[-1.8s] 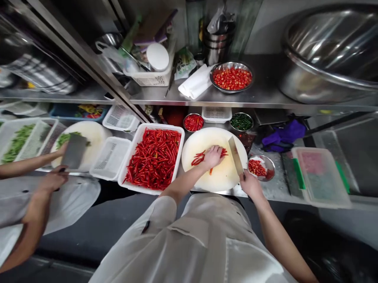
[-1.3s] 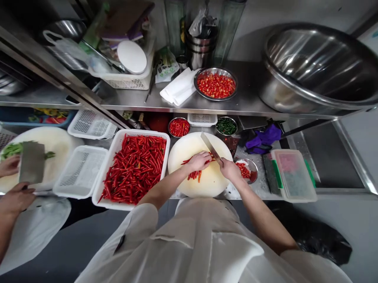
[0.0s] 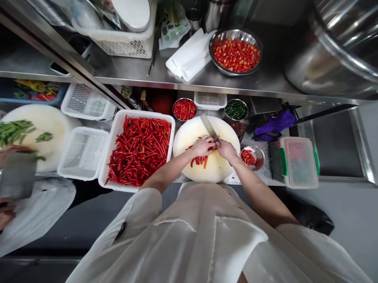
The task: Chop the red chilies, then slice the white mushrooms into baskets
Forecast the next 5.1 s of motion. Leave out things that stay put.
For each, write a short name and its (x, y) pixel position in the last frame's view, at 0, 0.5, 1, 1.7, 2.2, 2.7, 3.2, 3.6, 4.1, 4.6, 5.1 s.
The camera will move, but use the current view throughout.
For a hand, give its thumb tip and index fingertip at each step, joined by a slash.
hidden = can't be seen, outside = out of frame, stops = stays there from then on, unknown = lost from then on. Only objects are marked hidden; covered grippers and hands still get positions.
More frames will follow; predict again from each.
steel cleaver: (210, 130) (211, 133) (208, 136) (220, 140) (221, 140) (214, 132) (213, 133) (211, 132) (211, 132) (207, 135) (206, 133)
left hand: (213, 152)/(213, 152) (211, 154)/(211, 154) (209, 154)/(209, 155) (214, 157)/(210, 143) (213, 154)/(216, 148) (215, 151)/(216, 152) (213, 152)/(214, 153) (211, 153)/(212, 154) (210, 154)/(211, 154) (207, 153)/(208, 154) (205, 151)/(205, 151)
right hand: (218, 146)/(218, 148) (217, 147)/(217, 149) (213, 147)/(214, 150) (226, 154)/(224, 155) (229, 153)/(227, 155) (221, 146)/(220, 148) (219, 146)/(219, 148) (218, 147)/(218, 149) (216, 149)/(216, 151) (213, 150)/(212, 152) (212, 147)/(210, 150)

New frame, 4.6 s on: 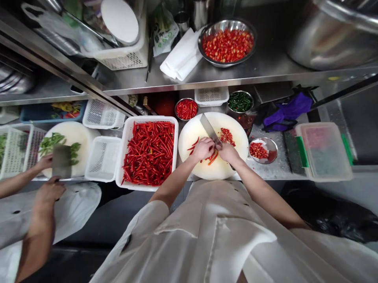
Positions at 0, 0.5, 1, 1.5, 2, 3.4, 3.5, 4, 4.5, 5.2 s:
steel cleaver: (210, 130) (209, 129) (215, 133) (224, 136) (223, 136) (213, 133) (212, 132) (210, 133) (206, 136) (206, 138)
left hand: (212, 148)/(213, 150) (210, 147)/(209, 147) (215, 156)/(209, 141) (216, 167)/(214, 148) (216, 153)/(216, 140) (215, 156)/(216, 154) (215, 156)/(216, 154) (212, 157)/(214, 155) (212, 159)/(212, 156) (208, 158)/(210, 157)
right hand: (217, 145)/(217, 148) (216, 142)/(214, 145) (222, 144)/(221, 148) (232, 149)/(232, 152) (232, 150)/(232, 152) (220, 145)/(220, 147) (220, 146)/(220, 147) (217, 146)/(219, 147) (215, 149)/(217, 151) (214, 154)/(217, 154)

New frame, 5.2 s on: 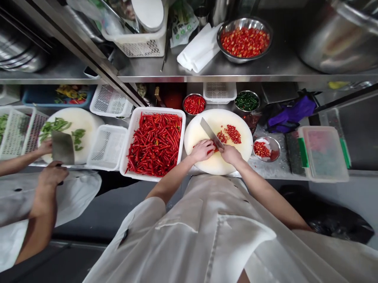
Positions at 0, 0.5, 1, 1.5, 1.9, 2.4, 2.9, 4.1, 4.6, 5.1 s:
left hand: (213, 153)/(214, 152) (207, 147)/(211, 142) (202, 139)/(201, 136) (82, 100)/(90, 108) (130, 125)/(131, 126) (149, 141)/(151, 140) (196, 164)/(198, 163) (212, 151)/(213, 149) (207, 147)/(203, 136) (215, 154)/(212, 140)

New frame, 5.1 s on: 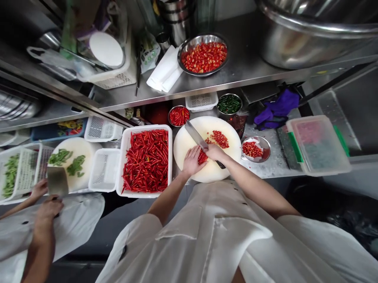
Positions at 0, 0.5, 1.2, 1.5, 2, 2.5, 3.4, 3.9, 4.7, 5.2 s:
steel cleaver: (197, 136) (206, 140) (200, 140) (200, 139) (198, 138) (202, 137) (202, 142) (200, 142) (194, 143) (191, 145)
left hand: (205, 161)/(201, 147) (207, 158)/(208, 148) (207, 158)/(208, 156) (206, 158)/(208, 156) (207, 159)/(208, 157) (205, 156)/(204, 153) (207, 161)/(207, 158) (206, 164)/(206, 161) (201, 165)/(202, 163) (199, 165)/(201, 165)
right hand: (204, 150)/(204, 154) (219, 152)/(218, 154) (211, 151)/(212, 153) (210, 152)/(211, 153) (209, 151)/(211, 152) (210, 150)/(210, 152) (210, 155)/(213, 156) (209, 156)/(212, 156) (205, 158)/(208, 158) (203, 159)/(205, 159)

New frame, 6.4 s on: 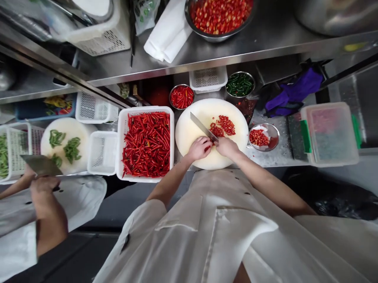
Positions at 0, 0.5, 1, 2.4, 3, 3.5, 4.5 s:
steel cleaver: (203, 128) (202, 133) (197, 132) (202, 135) (207, 131) (199, 128) (197, 133)
left hand: (210, 150)/(211, 150) (208, 152)/(208, 151) (206, 155)/(207, 154) (205, 155)/(202, 142) (211, 149)/(212, 147) (210, 151)/(211, 149) (202, 153)/(205, 152)
right hand: (215, 144)/(216, 145) (211, 147)/(214, 147) (209, 148)/(211, 149) (212, 146)/(213, 148) (219, 144)/(220, 146) (212, 143)/(214, 145) (207, 146)/(210, 146)

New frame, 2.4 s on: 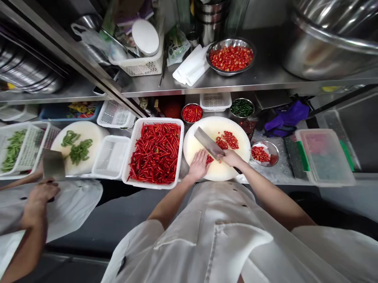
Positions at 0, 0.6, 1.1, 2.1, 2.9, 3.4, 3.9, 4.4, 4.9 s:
steel cleaver: (209, 144) (214, 140) (207, 138) (205, 142) (201, 144) (199, 145) (198, 145) (196, 145) (196, 149)
bunch of red chilies: (207, 159) (213, 155) (212, 156) (206, 159) (204, 162) (203, 162) (202, 161) (202, 161) (222, 146)
left hand: (211, 163)/(209, 150) (216, 158)/(217, 155) (215, 159)/(217, 158) (208, 161)/(210, 160) (206, 163)/(209, 161) (205, 163)/(207, 162) (202, 163)/(205, 163) (201, 166)/(204, 165) (200, 170)/(203, 168)
right hand: (218, 155)/(218, 157) (224, 153)/(225, 155) (218, 151)/(220, 154) (214, 154)/(216, 155) (210, 157)/(212, 158) (209, 157)/(211, 158) (207, 159)/(209, 160) (204, 159)/(205, 161) (204, 163)/(203, 165)

